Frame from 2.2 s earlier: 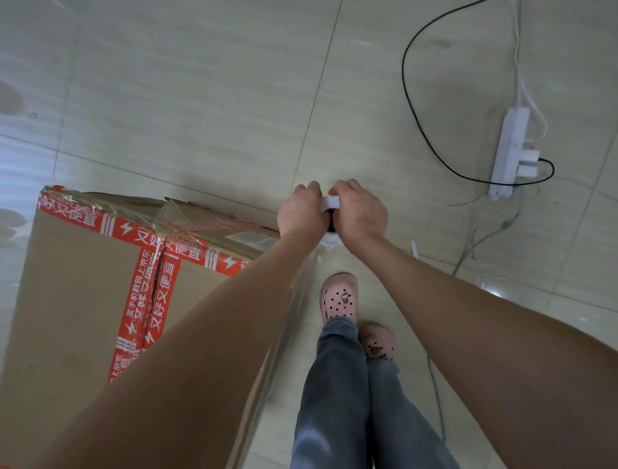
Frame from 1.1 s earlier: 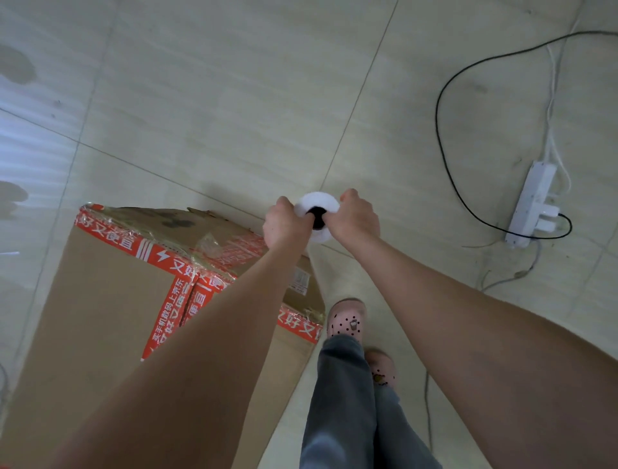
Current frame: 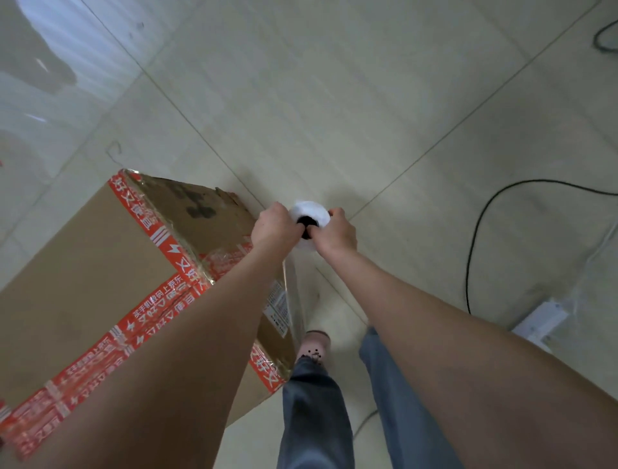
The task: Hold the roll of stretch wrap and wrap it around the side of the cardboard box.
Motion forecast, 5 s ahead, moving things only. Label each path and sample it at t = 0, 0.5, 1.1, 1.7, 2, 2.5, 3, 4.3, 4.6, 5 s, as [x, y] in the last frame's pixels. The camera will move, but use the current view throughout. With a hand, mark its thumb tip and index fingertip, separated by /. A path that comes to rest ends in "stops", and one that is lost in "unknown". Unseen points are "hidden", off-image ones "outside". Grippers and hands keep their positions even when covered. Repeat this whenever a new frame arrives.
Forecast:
roll of clear stretch wrap: [308, 225] [305, 214] [265, 186] [240, 154] [226, 151] [224, 132] [179, 122] [132, 134] [116, 157] [118, 160]
left hand: [296, 223]/[284, 220] [286, 207]/[291, 202] [249, 186]/[241, 179] [227, 150]/[218, 148] [214, 147]/[203, 156] [209, 129]/[212, 123] [165, 125]/[161, 132] [122, 141]/[122, 148] [111, 159]/[114, 174] [102, 157]/[100, 139]
right hand: [310, 225]/[324, 218] [309, 214]/[306, 213] [262, 191]/[273, 178] [246, 136]/[237, 123] [227, 152]/[242, 134] [230, 123]/[226, 123] [176, 121]/[199, 120] [129, 122]/[128, 125] [102, 144]/[118, 127] [108, 159]/[118, 146]

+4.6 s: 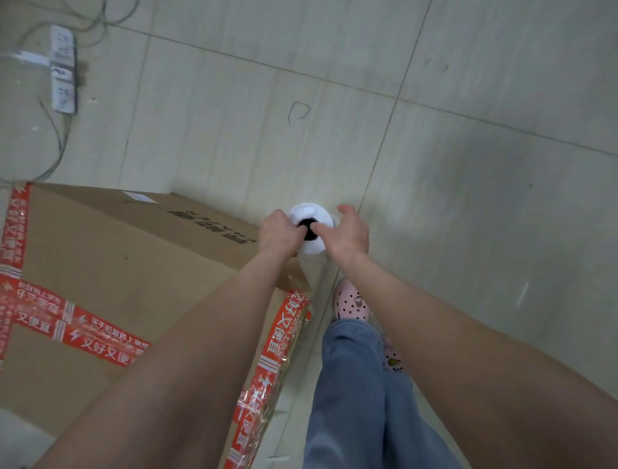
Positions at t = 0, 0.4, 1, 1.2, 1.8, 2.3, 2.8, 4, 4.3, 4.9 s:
roll of clear stretch wrap: [309, 228] [307, 230] [274, 197] [266, 191] [243, 174] [213, 168] [202, 157] [146, 148] [122, 145] [121, 148]
left hand: [305, 225]/[290, 226] [301, 214]/[315, 188] [266, 197]/[256, 203] [257, 187]/[249, 167] [227, 177]/[231, 177] [205, 171]/[205, 178] [184, 162]/[188, 157] [126, 150]/[126, 145] [114, 152]/[111, 161] [106, 145]/[104, 130]
right hand: [314, 222]/[338, 205] [303, 230]/[318, 210] [272, 199]/[287, 189] [268, 188]/[281, 168] [243, 170]/[258, 157] [216, 166]/[220, 152] [198, 159]/[200, 158] [144, 137]/[144, 133] [119, 125]/[105, 112] [115, 150]/[129, 138]

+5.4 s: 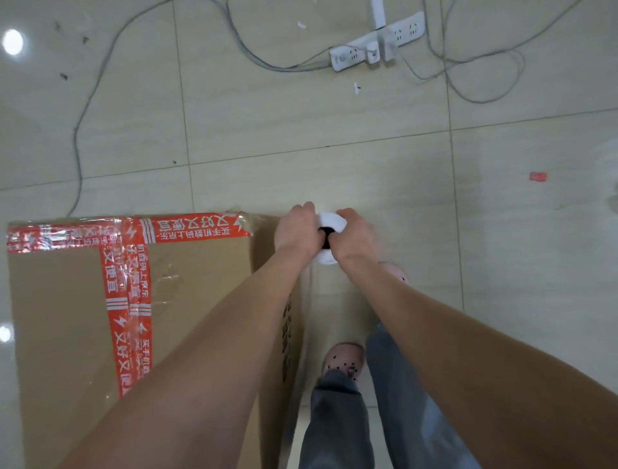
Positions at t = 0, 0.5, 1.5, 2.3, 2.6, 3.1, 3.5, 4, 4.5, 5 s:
roll of clear stretch wrap: [327, 237] [319, 215] [261, 177] [210, 158] [204, 166] [163, 166] [160, 172] [132, 169] [123, 168] [125, 162]
left hand: [315, 226]/[310, 219] [305, 201]/[309, 189] [250, 174]/[238, 171] [204, 161]/[193, 169] [189, 158]/[195, 148] [158, 169]/[152, 175] [144, 171]/[141, 170] [125, 171]/[127, 184] [101, 172]/[108, 169] [102, 166]/[106, 161]
right hand: [340, 232]/[336, 212] [311, 221]/[320, 217] [259, 179]/[274, 165] [212, 153]/[229, 132] [199, 156]/[204, 144] [164, 155]/[171, 141] [159, 166]/[169, 156] [125, 157]/[140, 145] [120, 159]/[125, 161] [124, 164]/[132, 161]

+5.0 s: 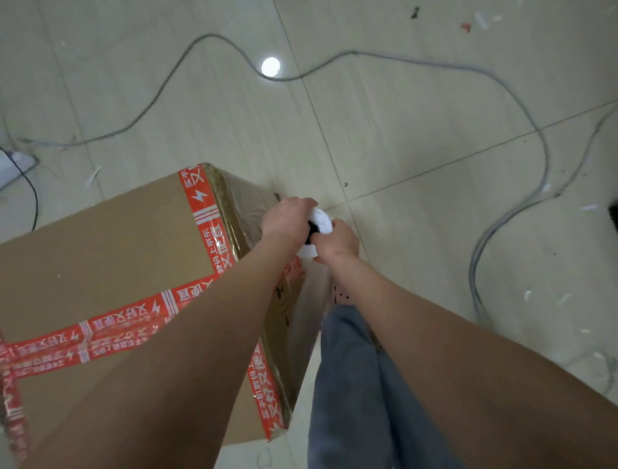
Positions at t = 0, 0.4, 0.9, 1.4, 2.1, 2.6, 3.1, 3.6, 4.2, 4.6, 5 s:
roll of clear stretch wrap: [314, 231] [301, 199] [277, 168] [262, 164] [219, 150] [220, 150] [178, 143] [184, 142] [149, 153] [149, 155] [120, 164]
left hand: [302, 217]/[311, 203] [289, 194]/[282, 191] [262, 157]/[261, 146] [251, 150]/[256, 144] [210, 149]/[199, 150] [205, 139]/[210, 135] [174, 145]/[172, 161] [164, 138]/[165, 125] [141, 155]/[143, 167] [134, 155]/[137, 158] [116, 166]/[119, 181]
right hand: [311, 235]/[319, 231] [311, 192]/[315, 183] [275, 169]/[291, 167] [267, 160]/[273, 155] [225, 140]/[232, 134] [220, 143]/[232, 131] [178, 136]/[198, 128] [178, 146]/[197, 140] [142, 148]/[174, 137] [145, 147]/[149, 145] [111, 161]/[141, 148]

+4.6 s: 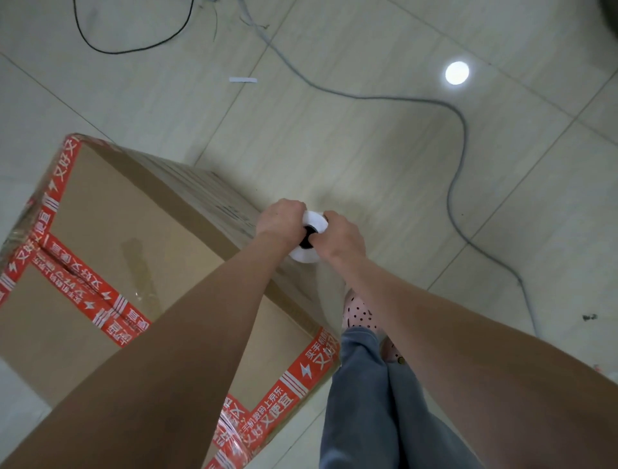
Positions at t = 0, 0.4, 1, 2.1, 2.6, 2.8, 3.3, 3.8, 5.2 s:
roll of clear stretch wrap: [309, 236] [282, 210] [271, 203] [238, 167] [238, 145] [218, 141] [174, 124] [168, 123] [113, 101]
left hand: [299, 223]/[298, 216] [276, 208]/[264, 215] [259, 195]/[270, 171] [223, 155]/[225, 144] [222, 136]/[226, 126] [199, 136]/[201, 133] [169, 127]/[174, 146] [154, 120]/[153, 116] [101, 106]/[97, 116]
right hand: [314, 236]/[318, 225] [279, 217]/[309, 208] [261, 202]/[291, 204] [237, 161]/[247, 152] [229, 151]/[245, 141] [218, 142]/[224, 135] [173, 119]/[189, 107] [167, 107]/[164, 103] [103, 94]/[129, 85]

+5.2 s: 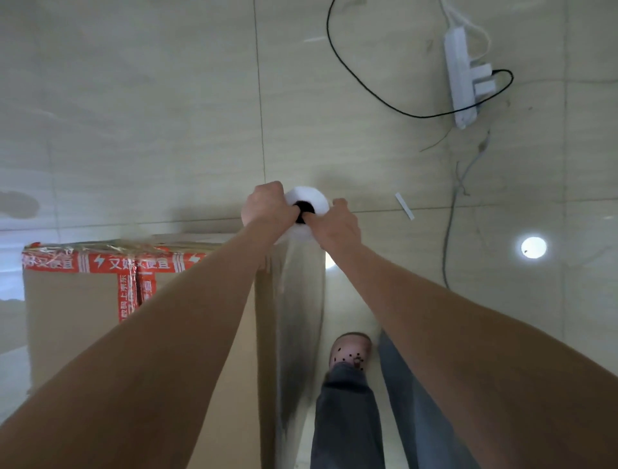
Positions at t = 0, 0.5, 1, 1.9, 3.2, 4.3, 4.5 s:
roll of clear stretch wrap: [304, 211] [274, 190] [279, 188] [213, 176] [155, 174] [116, 181] [115, 177]
left hand: [291, 207]/[279, 201] [264, 189]/[247, 191] [264, 180]/[267, 165] [202, 172]/[193, 170] [147, 175]/[140, 176] [101, 189]/[94, 187] [99, 185]/[93, 180]
right hand: [304, 211]/[329, 206] [281, 186]/[291, 175] [280, 181]/[289, 165] [215, 170]/[224, 165] [157, 165]/[164, 163] [115, 170]/[116, 164] [109, 168]/[113, 162]

